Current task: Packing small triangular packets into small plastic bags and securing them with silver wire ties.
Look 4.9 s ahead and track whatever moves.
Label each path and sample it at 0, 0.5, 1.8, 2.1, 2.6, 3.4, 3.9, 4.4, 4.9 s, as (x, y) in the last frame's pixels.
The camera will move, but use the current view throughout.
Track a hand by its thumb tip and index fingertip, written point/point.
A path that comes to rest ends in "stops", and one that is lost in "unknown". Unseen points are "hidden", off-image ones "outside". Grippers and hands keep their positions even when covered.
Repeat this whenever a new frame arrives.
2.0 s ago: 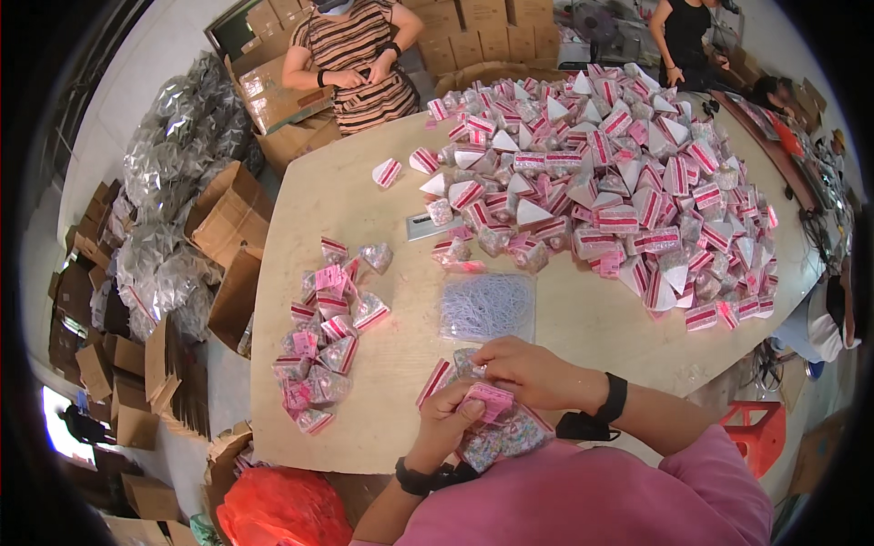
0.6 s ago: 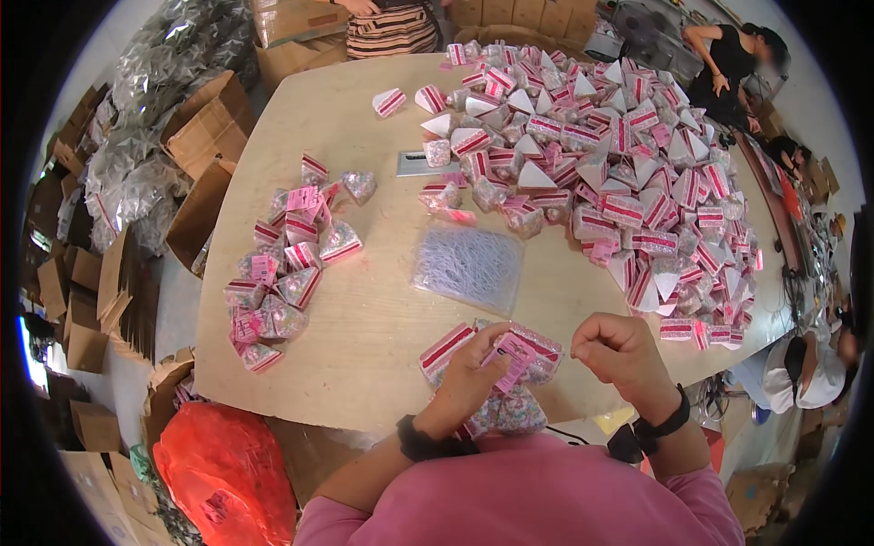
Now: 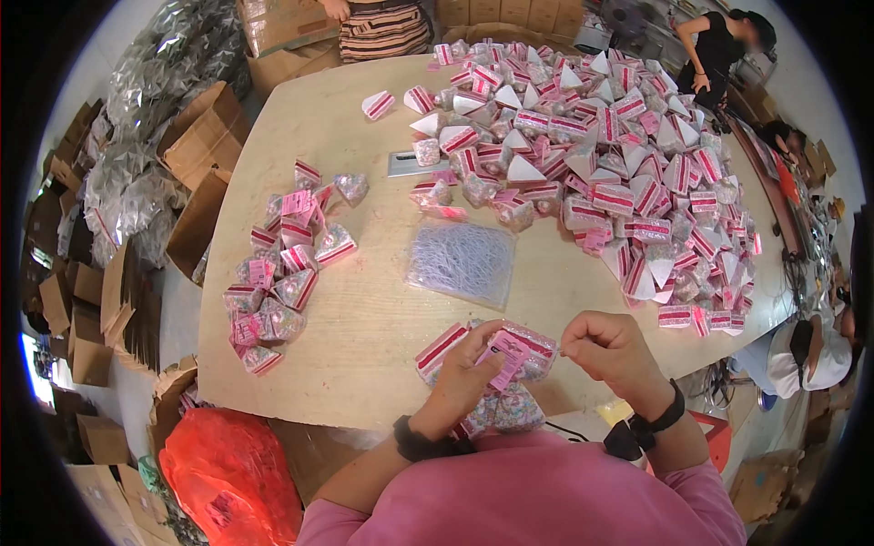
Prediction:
thin silver tie: (559, 351) (561, 358) hidden hidden hidden (535, 373) (540, 378) stops
left hand: (504, 355)/(506, 325) (510, 367)/(513, 336) (478, 395)/(487, 385) (485, 397)/(498, 389) (481, 386)/(490, 381) (478, 363)/(481, 354) stops
right hand: (568, 348)/(566, 353) (569, 356)/(566, 361) (543, 353)/(532, 343) (521, 348)/(501, 332) (506, 350)/(497, 344) (550, 368)/(545, 382) (554, 379)/(550, 394) (552, 386)/(548, 402) (555, 388)/(551, 405)

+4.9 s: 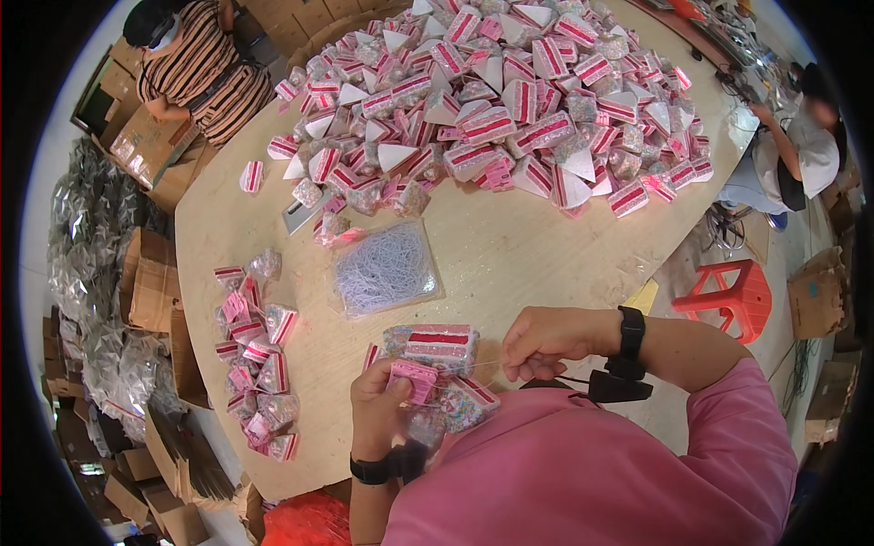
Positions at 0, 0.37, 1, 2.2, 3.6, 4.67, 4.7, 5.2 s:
bunch of triangular packets with pink tags: (432, 375) (430, 374) (418, 382) (356, 408) (374, 393) (376, 382) stops
left hand: (406, 379)/(413, 366) (406, 378)/(412, 364) (393, 386)/(398, 369) (316, 389)/(330, 378) (327, 394)/(334, 399) (323, 405)/(326, 415) (323, 404)/(326, 415) (329, 403)/(335, 410)
right hand: (506, 360)/(513, 377) (504, 361)/(511, 374) (490, 345)/(496, 360) (385, 455)/(395, 446) (341, 407)/(330, 395) (341, 400)/(333, 402) (341, 401)/(333, 401) (352, 408)/(349, 404)

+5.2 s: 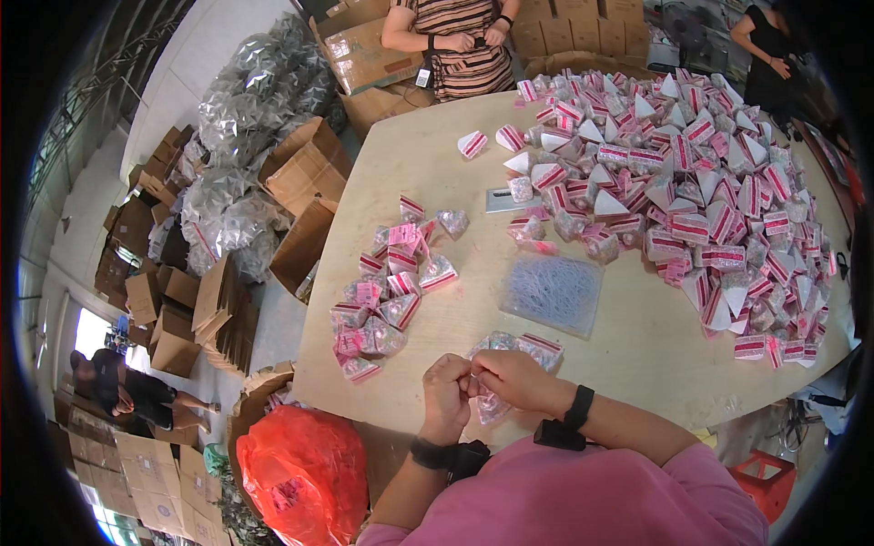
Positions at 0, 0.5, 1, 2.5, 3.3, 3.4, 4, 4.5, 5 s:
bunch of triangular packets with pink tags: (508, 373) (497, 390) (501, 392) (379, 328) (370, 336) stops
clear bag of silver ties: (552, 292) (552, 292) (552, 292) (551, 296) (503, 310) stops
thin silver tie: hidden (483, 368) (483, 348) hidden hidden hidden hidden hidden hidden
pink-striped triangular packet: (527, 229) (527, 229) (527, 229) (527, 229) (527, 229) (527, 229) (522, 227) (585, 261) (589, 391)
left hand: (463, 362)/(466, 370) (459, 356)/(462, 352) (482, 365)/(486, 369) (350, 292)/(353, 299) (466, 421)/(472, 422) (472, 433)/(477, 435) (488, 457)/(493, 457) (528, 421)/(527, 419) (591, 375)/(580, 348)
right hand: (481, 377)/(479, 373) (493, 370)/(493, 370) (489, 334)/(492, 334) (571, 350)/(567, 337) (559, 260)/(558, 262) (554, 253)/(555, 256) (556, 260)/(562, 259) (601, 283)/(603, 282) (594, 334)/(597, 341)

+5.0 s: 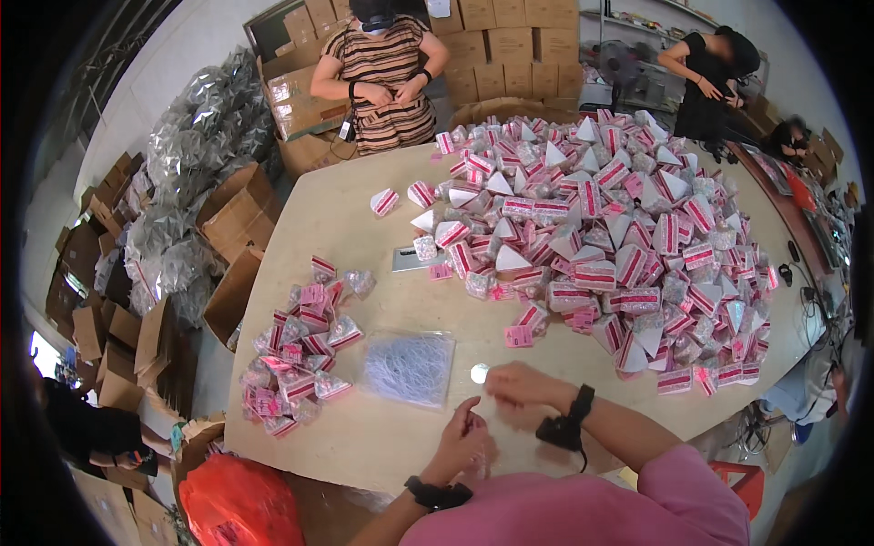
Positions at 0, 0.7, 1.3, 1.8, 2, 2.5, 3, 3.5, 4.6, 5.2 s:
pink-striped triangular packet: (477, 448) (467, 443) (498, 432) (500, 437) (495, 443) (485, 456) (480, 451) (477, 457) (500, 477) (492, 463)
pink-striped triangular packet: (531, 319) (528, 333) (487, 411) hidden hidden hidden hidden hidden hidden hidden
pink-striped triangular packet: hidden hidden hidden hidden (560, 297) (547, 323) (509, 404) (500, 424) (434, 451) (439, 439)
left hand: (489, 430)/(479, 403) (446, 414)/(466, 421) (445, 388)/(500, 389) (474, 398)/(494, 399) (473, 410)/(489, 415) (460, 423)/(473, 433) (448, 421)/(461, 437) (428, 422)/(459, 440) (441, 424)/(481, 423) (459, 437)/(480, 437)
right hand: (491, 390)/(495, 397) (526, 337)/(524, 340) (493, 404)/(489, 402) (491, 386)/(489, 370) (560, 319)/(564, 290) (551, 338)/(561, 316) (535, 422)/(527, 397) (523, 395)/(525, 380) (478, 442)/(473, 431) (552, 378)/(552, 373)

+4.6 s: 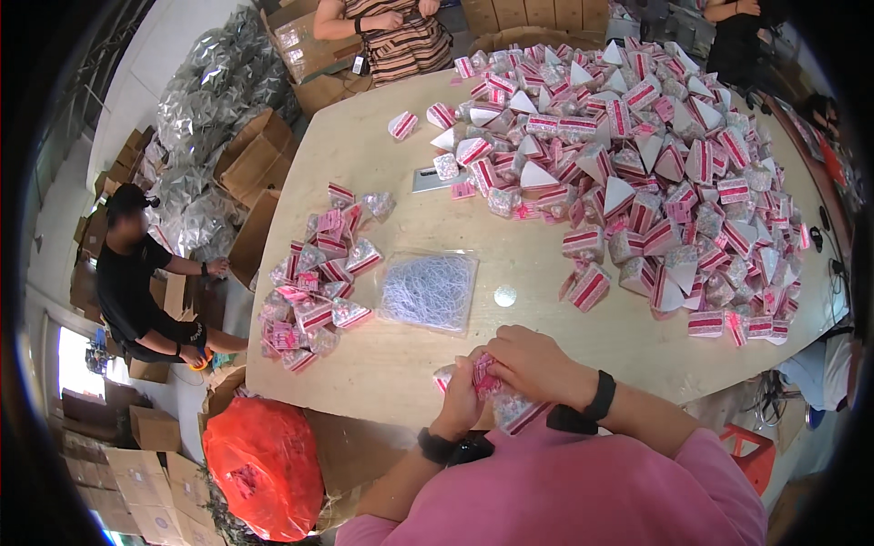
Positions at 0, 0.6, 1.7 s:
pink-striped triangular packet: (519, 409) (512, 393) (515, 401)
pink-striped triangular packet: (451, 379) (456, 366) (444, 361)
pink-striped triangular packet: (587, 287) (595, 276) (583, 320)
left hand: (457, 348)/(501, 347) (477, 363)/(499, 363) (435, 338)/(482, 333)
right hand: (497, 369)/(492, 356) (578, 304)/(578, 299) (483, 361)/(494, 353)

